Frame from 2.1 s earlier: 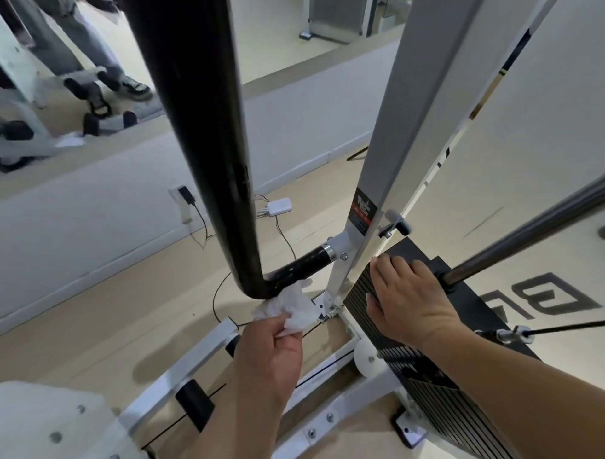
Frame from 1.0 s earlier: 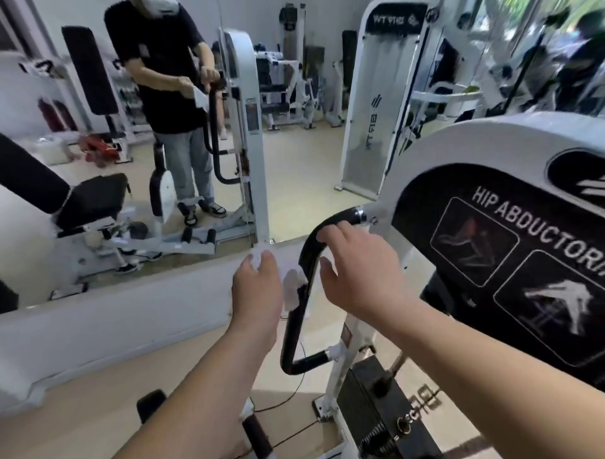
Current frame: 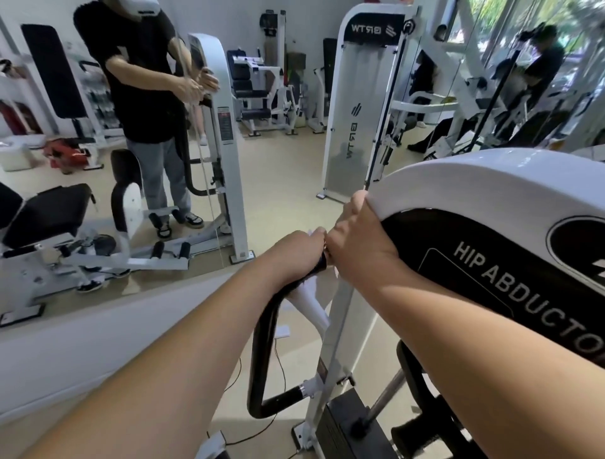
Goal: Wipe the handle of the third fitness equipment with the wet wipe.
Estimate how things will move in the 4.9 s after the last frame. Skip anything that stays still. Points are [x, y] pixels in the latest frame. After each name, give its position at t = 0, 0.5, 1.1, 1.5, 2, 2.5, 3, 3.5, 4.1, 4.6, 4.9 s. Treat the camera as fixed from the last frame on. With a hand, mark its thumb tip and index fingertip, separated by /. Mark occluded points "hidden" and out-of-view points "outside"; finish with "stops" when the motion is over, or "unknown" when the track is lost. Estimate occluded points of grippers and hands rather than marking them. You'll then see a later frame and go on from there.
white wet wipe: [307, 298] [319, 263] [323, 261] [301, 267] [310, 269] [278, 319] [305, 298] [275, 357] [281, 321] [248, 324] [279, 275]
left hand: [319, 232]/[318, 258] [312, 285]/[325, 265] [308, 264]/[309, 244] [295, 285]/[293, 255] [310, 287]/[303, 237] [250, 296]/[271, 296] [286, 236]/[298, 263] [252, 323]/[259, 338] [278, 283]/[285, 301] [227, 315]/[244, 311] [300, 323]/[303, 282]
right hand: [345, 246]/[346, 246] [351, 260]/[343, 236] [347, 250]/[349, 245] [341, 247]/[344, 244] [344, 252]/[351, 246] [337, 260]/[344, 230] [339, 254]/[339, 229] [299, 341]/[329, 284] [304, 370]/[292, 364] [308, 375]/[301, 372] [313, 371]/[301, 361]

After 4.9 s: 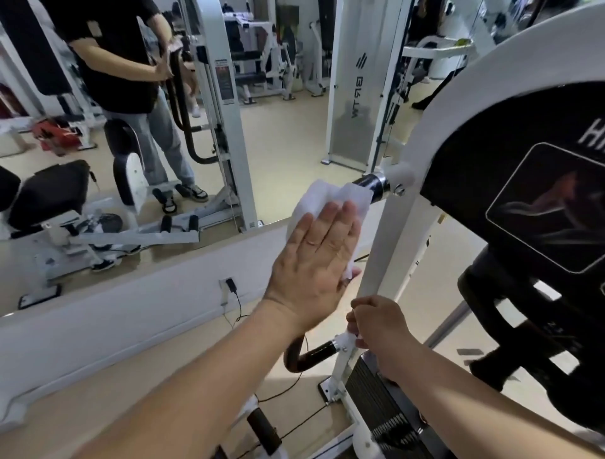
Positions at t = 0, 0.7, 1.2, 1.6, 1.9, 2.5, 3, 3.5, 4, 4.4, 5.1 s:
white wet wipe: [328, 208] [292, 331] [290, 355] [283, 281] [308, 339] [311, 319] [298, 393] [340, 301] [301, 364] [284, 358] [237, 369]
left hand: [355, 260]/[356, 214] [303, 360]/[306, 348] [305, 378]/[301, 375] [283, 271]/[313, 280] [284, 307]/[298, 319] [287, 293]/[314, 297] [286, 359]/[299, 366] [260, 356]/[273, 358] [271, 365]/[277, 361] [264, 383]/[270, 377] [247, 353]/[265, 362]
right hand: [361, 316]/[347, 307] [364, 351]/[353, 341] [344, 337]/[337, 337] [329, 324]/[321, 326] [328, 336]/[319, 337] [319, 347]/[315, 347] [306, 354]/[289, 372] [334, 303]/[326, 302] [290, 376]/[290, 356] [295, 371]/[289, 365] [322, 357]/[316, 355]

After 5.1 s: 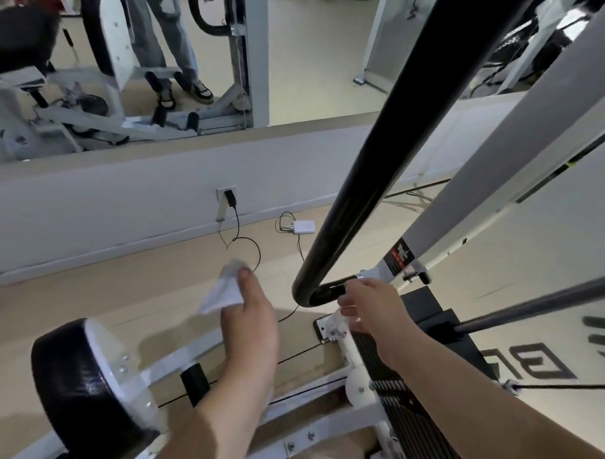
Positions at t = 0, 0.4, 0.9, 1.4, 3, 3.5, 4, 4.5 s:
white wet wipe: [225, 289] [296, 270] [325, 352] [359, 296] hidden hidden [319, 325] [297, 414]
left hand: [243, 268]/[269, 286] [298, 255]/[314, 249] [310, 317]/[311, 338] [346, 305]/[344, 267] unknown
right hand: [351, 294]/[343, 290] [384, 296]/[377, 282] [388, 333]/[392, 318] [380, 333]/[397, 324] [378, 334]/[398, 329] [376, 334]/[396, 327] [375, 334]/[392, 322] [354, 332]/[346, 369]

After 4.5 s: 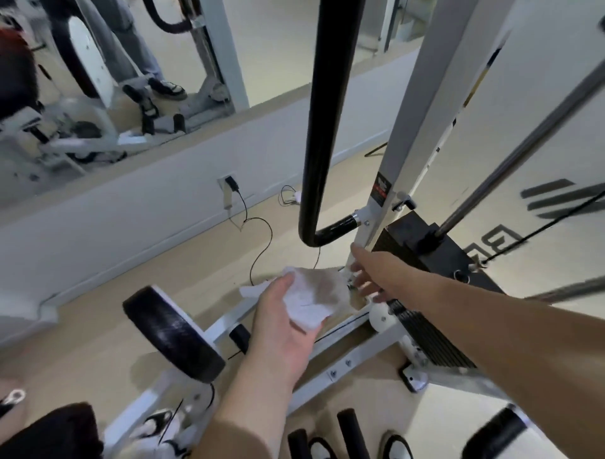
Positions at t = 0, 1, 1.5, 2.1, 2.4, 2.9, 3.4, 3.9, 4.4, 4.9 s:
white wet wipe: [314, 296] hidden hidden hidden hidden outside outside outside outside outside

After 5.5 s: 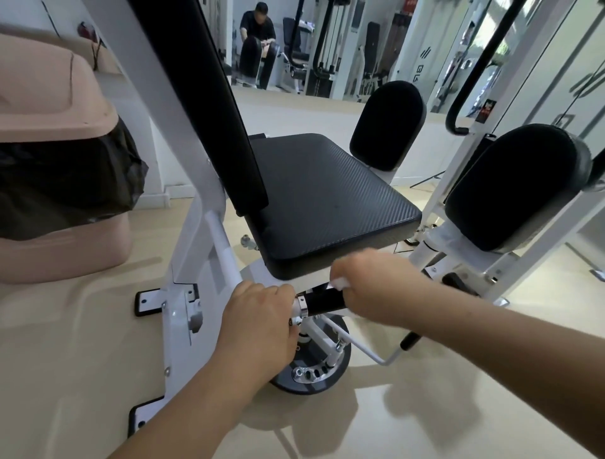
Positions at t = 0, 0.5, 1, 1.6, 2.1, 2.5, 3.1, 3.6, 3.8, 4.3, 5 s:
white wet wipe: [339, 283] [313, 281] [362, 313] [332, 250] [305, 303] [302, 298] [320, 334] [318, 319] [313, 312] [296, 304] [298, 302]
left hand: [306, 310]/[295, 304] [304, 309]/[295, 299] [300, 309]/[293, 304] [299, 314]/[288, 313] [296, 317]/[293, 308] [297, 317]/[289, 312] [296, 316]/[290, 312] [301, 319]/[288, 314] [299, 324]/[294, 313] [300, 317]/[292, 306] [314, 321]/[296, 304]
right hand: [348, 281]/[335, 281] [313, 283]/[324, 286] [302, 294]/[304, 318] [334, 241]/[349, 252] [300, 286]/[319, 299] [304, 294]/[313, 301] [301, 283]/[310, 295] [312, 411]/[313, 302] [311, 349]/[298, 310] [303, 302]/[307, 296] [310, 317]/[310, 301]

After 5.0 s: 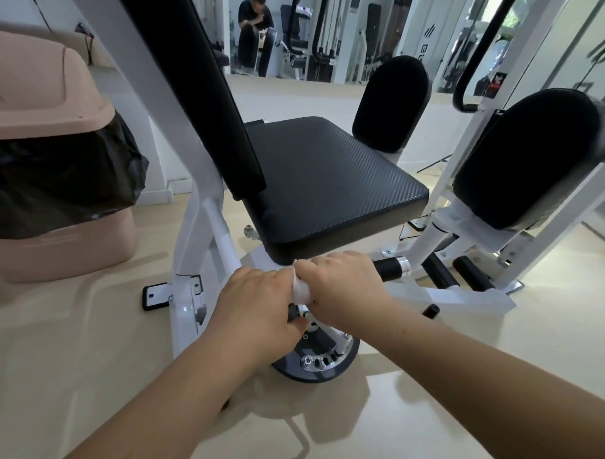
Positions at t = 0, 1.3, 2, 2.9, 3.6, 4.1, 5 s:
white wet wipe: [301, 287] [384, 281] [387, 275] [394, 270] [319, 275] [320, 284] [323, 300]
left hand: [317, 305]/[298, 288] [382, 259]/[360, 273] [383, 247]/[373, 253] [393, 262]/[373, 276] [302, 275]/[307, 255] [339, 294]/[357, 289] [336, 275]/[332, 293]
right hand: [314, 302]/[313, 285] [421, 280]/[413, 308] [424, 298]/[410, 279] [420, 302]/[413, 294] [420, 306]/[407, 274] [420, 304]/[407, 283] [417, 304]/[406, 285]

